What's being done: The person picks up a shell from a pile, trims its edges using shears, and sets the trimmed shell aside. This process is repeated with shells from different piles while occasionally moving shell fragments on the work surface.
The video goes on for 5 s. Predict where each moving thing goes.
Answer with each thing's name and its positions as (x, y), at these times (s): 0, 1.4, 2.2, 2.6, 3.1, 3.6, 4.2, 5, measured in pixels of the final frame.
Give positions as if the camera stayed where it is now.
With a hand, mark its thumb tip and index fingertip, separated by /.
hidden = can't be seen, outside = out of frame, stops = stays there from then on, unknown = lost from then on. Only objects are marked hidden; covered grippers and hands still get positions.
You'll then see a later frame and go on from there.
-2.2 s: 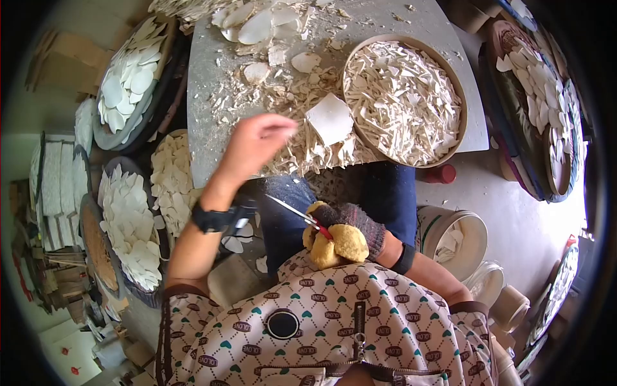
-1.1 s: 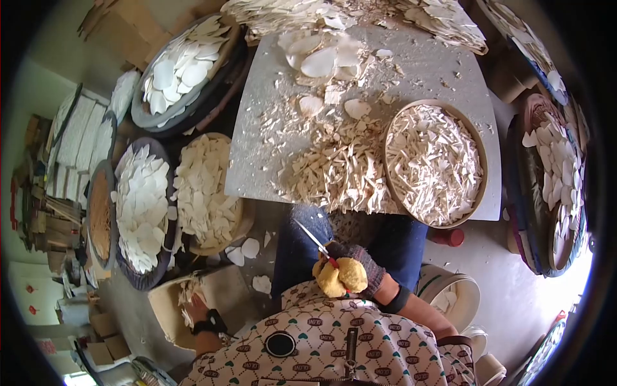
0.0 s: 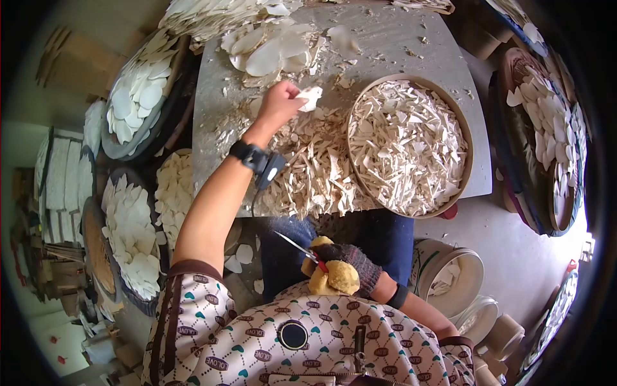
shears with yellow padded handles: (322, 266) (323, 265) (320, 235) (320, 233) (321, 226) stops
small rounded shell slice: hidden (266, 110) (292, 204) (290, 194) (294, 191) (294, 190) (293, 189) (293, 184)
left hand: (305, 100)/(300, 95) (265, 114)/(247, 101) (289, 207)/(278, 184) (287, 199)/(277, 179) (290, 197)/(283, 179) (291, 190)/(289, 174) (288, 189)/(288, 175) (288, 185)/(286, 171)
right hand: (321, 269)/(313, 265) (319, 269)/(315, 263) (329, 236)/(318, 231) (310, 257)/(310, 241) (315, 241)/(308, 235) (311, 244)/(309, 235) stops

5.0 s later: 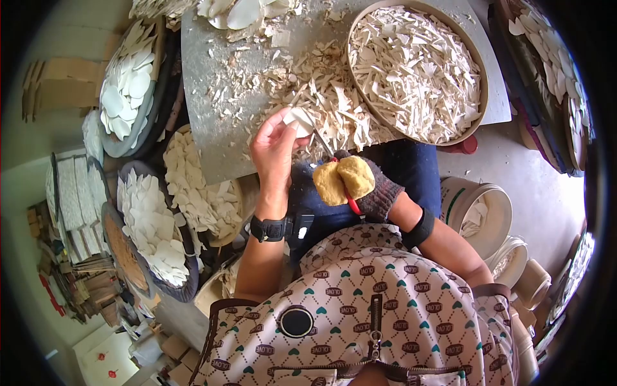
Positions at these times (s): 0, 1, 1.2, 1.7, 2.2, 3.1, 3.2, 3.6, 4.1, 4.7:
shears with yellow padded handles: (335, 164) (332, 172) (323, 180) (340, 186) (340, 181) (348, 172) (346, 169) (342, 162) stops
small rounded shell slice: (299, 123) (199, 168) hidden hidden hidden hidden hidden hidden hidden hidden
small square shell fragment: (281, 39) (281, 39) (281, 39) (279, 40) (312, 74) stops
large smooth oval shell slice: (244, 14) (244, 14) (244, 14) (244, 14) (246, 8) (258, 104) (267, 115) (291, 136) (280, 126) (293, 135)
left hand: (292, 124)/(289, 110) (198, 169)/(198, 159) (179, 134)/(175, 124) (287, 50)/(279, 45) (251, 18)/(235, 20) (254, 131)/(237, 115) (269, 142)/(234, 125) (295, 158)/(260, 136) (282, 132)/(257, 110) (293, 141)/(277, 113)
right hand: (331, 190)/(325, 175) (334, 190)/(330, 181) (331, 190)/(318, 180) (342, 203)/(334, 193) (343, 202)/(335, 189) (357, 179)/(346, 176) (352, 178)/(341, 172) (346, 170)/(334, 166) (339, 186)/(332, 176) (334, 198)/(325, 179)

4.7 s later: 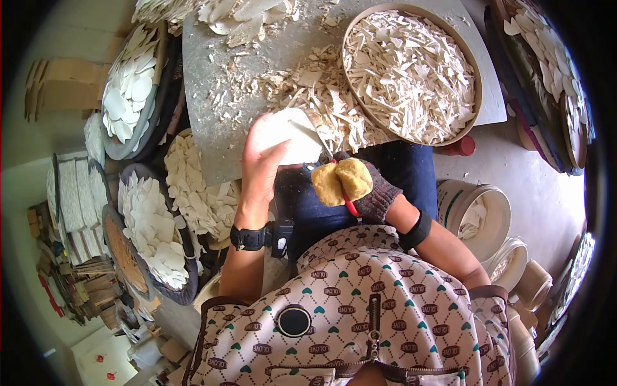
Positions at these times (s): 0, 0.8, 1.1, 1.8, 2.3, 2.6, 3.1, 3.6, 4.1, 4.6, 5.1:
shears with yellow padded handles: (335, 164) (340, 161) (339, 166) (345, 168) (345, 165) (344, 169) (344, 167) (339, 169) (332, 171) (308, 204) (316, 196)
large smooth oval shell slice: (289, 137) (291, 142) (282, 136) (294, 147) (299, 143) (284, 136) (287, 141) (284, 137) (282, 159) (189, 225) hidden
left hand: (288, 142)/(273, 116) (286, 146)/(263, 118) (277, 142)/(259, 122) (283, 148)/(279, 120) (286, 143)/(275, 113) (273, 137)/(260, 124) (278, 137)/(260, 124) (278, 134)/(265, 116) (279, 145)/(280, 129) (177, 223)/(179, 216) (125, 176)/(127, 168)
right hand: (328, 198)/(320, 179) (335, 190)/(331, 176) (332, 198)/(327, 183) (341, 195)/(334, 186) (342, 182)/(333, 180) (337, 192)/(332, 183) (338, 190)/(333, 181) (332, 194)/(328, 182) (332, 193)/(324, 182) (321, 221)/(319, 217) (321, 209)/(313, 208)

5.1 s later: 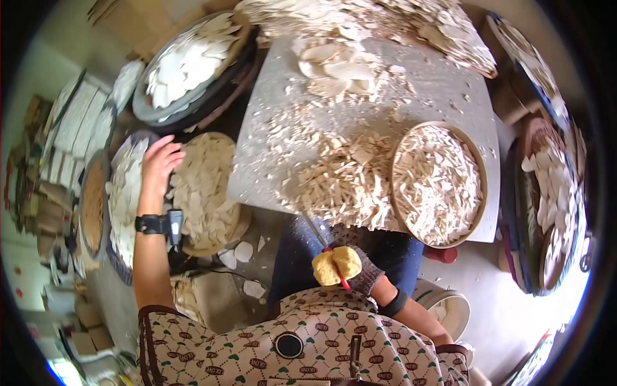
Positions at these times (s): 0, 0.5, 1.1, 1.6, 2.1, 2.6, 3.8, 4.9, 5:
shears with yellow padded handles: (330, 252) (343, 252) (342, 251) (340, 259) (362, 250) (361, 238) stops
large shell slice with dark hole: hidden hidden hidden (335, 93) (326, 142) (334, 201) (338, 202) (328, 195) (330, 195)
left hand: (168, 145)/(171, 138) (326, 67)/(331, 49) (336, 51)/(343, 44) (328, 93)/(330, 88) (319, 147)/(318, 130) (327, 205)/(324, 178) (333, 206)/(333, 177) (322, 196)/(309, 173) (329, 200)/(316, 175)
right hand: (330, 264)/(324, 260) (342, 262)/(339, 263) (343, 257)/(338, 249) (340, 271)/(333, 269) (365, 255)/(354, 257) (356, 249)/(350, 244) (346, 259)/(346, 247) stops

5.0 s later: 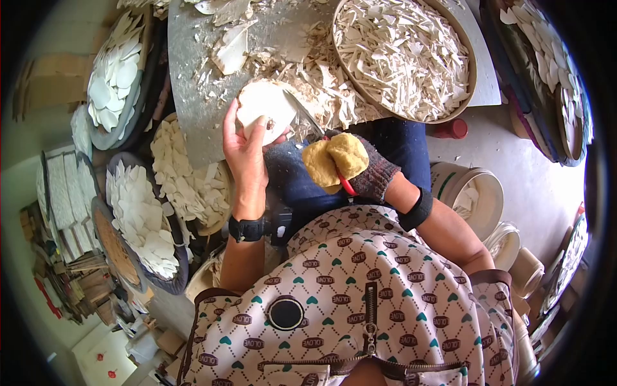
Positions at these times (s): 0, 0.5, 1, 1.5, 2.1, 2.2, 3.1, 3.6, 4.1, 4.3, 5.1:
shears with yellow padded handles: (326, 142) (322, 144) (319, 141) (321, 138) (325, 134) (327, 133) (322, 137) (324, 134) (329, 144) (333, 161) (351, 196)
large shell slice with dark hole: (266, 112) (268, 113) (268, 116) (272, 120) (275, 122) (264, 112) (271, 109) (275, 110) (282, 140) (265, 135) hidden
left hand: (265, 119)/(242, 100) (260, 120)/(245, 97) (259, 125)/(250, 101) (266, 126)/(257, 97) (265, 124)/(260, 95) (254, 113)/(240, 89) (270, 112)/(255, 83) (273, 115)/(261, 89) (279, 142)/(272, 112) (256, 140)/(239, 113) (541, 119)/(550, 92)
right hand: (322, 180)/(318, 159) (317, 182)/(309, 160) (313, 168)/(307, 158) (316, 161)/(307, 154) (325, 151)/(310, 147) (324, 155)/(311, 149) (317, 171)/(311, 157) (318, 159)/(313, 151) (325, 173)/(316, 166) (336, 194)/(326, 182) (342, 211)/(345, 197)

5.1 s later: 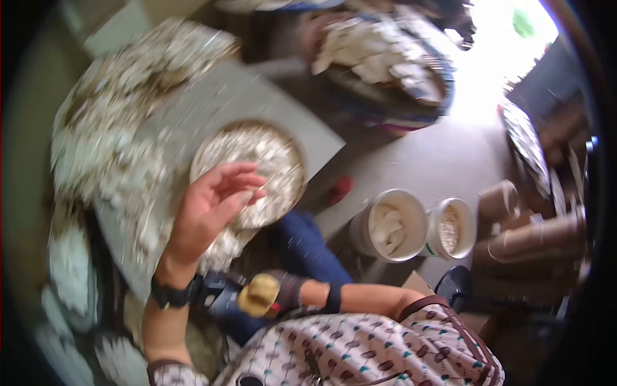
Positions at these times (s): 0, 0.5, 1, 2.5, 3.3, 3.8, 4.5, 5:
shears with yellow padded handles: (255, 293) (242, 291) (244, 295) (210, 272) (214, 271) (210, 269) (209, 281) (217, 279)
narrow white shell fragment: hidden hidden hidden (173, 261) (180, 263) (180, 259) (176, 276) (134, 329)
left hand: (246, 195)/(254, 168) (149, 264)/(151, 261) (136, 222)/(135, 220) (170, 265)/(166, 259) (178, 261)/(167, 257) (178, 258)/(175, 253) (172, 275)/(171, 273) (127, 324)/(121, 322)
right hand: (254, 305)/(251, 296) (252, 295)/(245, 296) (251, 298)/(242, 298) (215, 288)/(208, 284) (218, 287)/(211, 282) (213, 286)/(209, 282) (215, 298)/(210, 293) (224, 278)/(217, 281)

